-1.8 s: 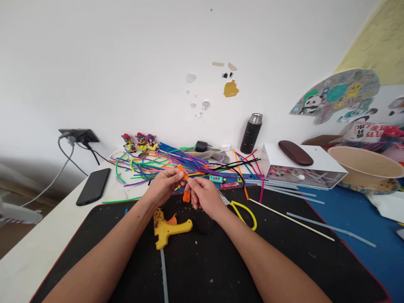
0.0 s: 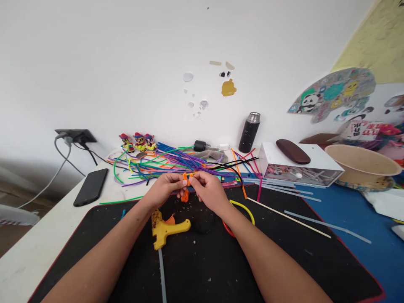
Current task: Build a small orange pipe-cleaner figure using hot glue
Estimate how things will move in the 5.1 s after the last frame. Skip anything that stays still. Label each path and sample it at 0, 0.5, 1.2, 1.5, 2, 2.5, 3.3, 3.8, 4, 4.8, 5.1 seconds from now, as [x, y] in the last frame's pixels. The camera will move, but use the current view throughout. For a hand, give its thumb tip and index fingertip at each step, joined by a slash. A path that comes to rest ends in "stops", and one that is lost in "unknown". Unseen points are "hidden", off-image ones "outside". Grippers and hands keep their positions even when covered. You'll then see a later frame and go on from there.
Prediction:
small folded orange pipe-cleaner piece: [187, 178] [188, 180] [188, 187] [190, 182] [190, 181] [191, 181] [192, 179] [190, 180] stops
left hand: [190, 183]/[186, 188] [191, 184]/[188, 191] [191, 188]/[189, 194] [192, 184]/[190, 190] [196, 184]/[191, 193] [192, 184]/[189, 195] [195, 180]/[190, 191] [192, 177]/[190, 185] [190, 178]/[185, 186] [187, 175]/[180, 187] [189, 174]/[181, 188]
right hand: [189, 178]/[191, 185] [188, 175]/[192, 183] [186, 178]/[189, 181] [191, 174]/[194, 177] [192, 174]/[196, 178] [191, 173]/[195, 178] [193, 171]/[196, 178] [191, 173]/[195, 178] [190, 173]/[193, 178] stops

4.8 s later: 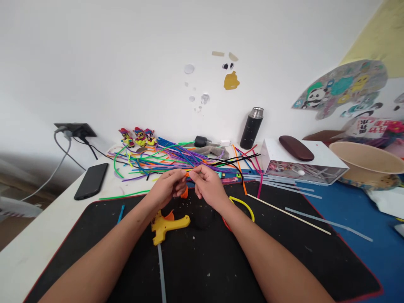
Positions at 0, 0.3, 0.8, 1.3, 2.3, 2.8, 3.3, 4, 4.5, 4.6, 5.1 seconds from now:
small folded orange pipe-cleaner piece: [187, 174] [188, 174] [188, 175] [189, 175] [187, 177] [188, 177] [190, 177] [189, 181] [186, 184] [187, 187] [189, 186]
orange pipe-cleaner figure body: [185, 193] [185, 193] [185, 193] [185, 193] [185, 193] [185, 193] [185, 193] [185, 193] [185, 193] [185, 193] [179, 181]
left hand: [187, 170]/[180, 182] [189, 169]/[181, 183] [186, 170]/[179, 185] [187, 169]/[184, 185] [186, 166]/[179, 184] [189, 171]/[180, 186] [190, 170]/[183, 184] [192, 180]/[180, 192] [185, 187]/[182, 189] [186, 189]/[183, 191] [182, 183]/[178, 179]
right hand: [188, 170]/[192, 177] [189, 170]/[193, 177] [188, 170]/[192, 178] [190, 169]/[194, 180] [190, 168]/[195, 184] [190, 169]/[195, 184] [192, 168]/[196, 183] [189, 169]/[194, 185] [188, 177]/[197, 189] [187, 180]/[197, 191] [191, 180]/[196, 188]

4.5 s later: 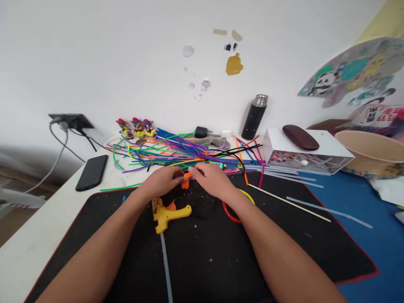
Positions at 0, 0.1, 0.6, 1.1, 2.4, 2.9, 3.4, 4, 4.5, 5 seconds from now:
small folded orange pipe-cleaner piece: [187, 175] [188, 178] [190, 177] [190, 184] [194, 183] stops
orange pipe-cleaner figure body: [185, 183] [185, 183] [180, 171] [182, 166] [154, 151] [126, 140] [124, 141] [142, 144] [156, 146] [160, 133]
yellow hot glue gun: [166, 215] [166, 215] [166, 215] [166, 215] [163, 216] [160, 213] [163, 174] [178, 163] [190, 155] [192, 151]
left hand: [186, 178]/[183, 180] [187, 180]/[184, 181] [183, 174]/[179, 170] [181, 165]/[179, 162] [162, 147]/[164, 148] [133, 136]/[137, 140] [133, 136]/[138, 142] [149, 142]/[153, 144] [160, 143]/[163, 144] [164, 132]/[167, 133]
right hand: [189, 167]/[198, 179] [188, 171]/[198, 181] [192, 171]/[197, 179] [191, 181]/[195, 182] [175, 224]/[170, 205] [173, 219]/[165, 207] [173, 181]/[178, 188] [179, 168]/[177, 179] [186, 162]/[183, 171] [188, 156]/[185, 166]

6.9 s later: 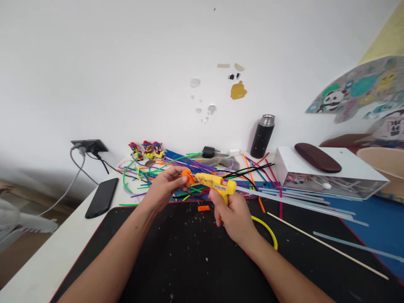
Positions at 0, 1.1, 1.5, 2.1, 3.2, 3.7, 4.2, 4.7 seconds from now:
right hand: [210, 189]/[217, 217] [209, 189]/[220, 219] [210, 189]/[220, 217] [208, 191]/[210, 211] [210, 190]/[214, 214] stops

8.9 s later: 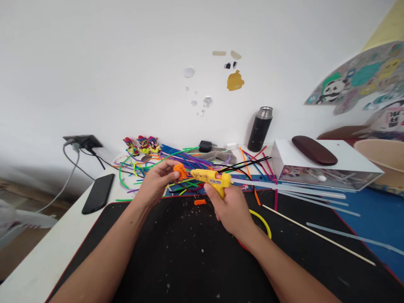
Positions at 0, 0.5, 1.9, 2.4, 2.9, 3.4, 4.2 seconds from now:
small folded orange pipe-cleaner piece: [199, 202] [199, 202] [199, 202] [199, 202] [199, 202] [199, 203] [203, 182]
orange pipe-cleaner figure body: [181, 172] [182, 173] [162, 159] [163, 161] [165, 163] [171, 166] [190, 178]
yellow hot glue gun: [213, 179] [213, 180] [195, 198] [182, 219] [178, 227] stops
left hand: [182, 172]/[180, 166] [184, 175]/[182, 168] [161, 158]/[160, 155] [165, 160]/[164, 158] [166, 162]/[166, 160] [173, 165]/[172, 163] [193, 180]/[190, 174]
right hand: [206, 184]/[209, 206] [206, 183]/[211, 205] [190, 205]/[194, 204] [186, 227]/[186, 214] [182, 236]/[180, 219] [203, 201]/[202, 200] [204, 185]/[205, 187]

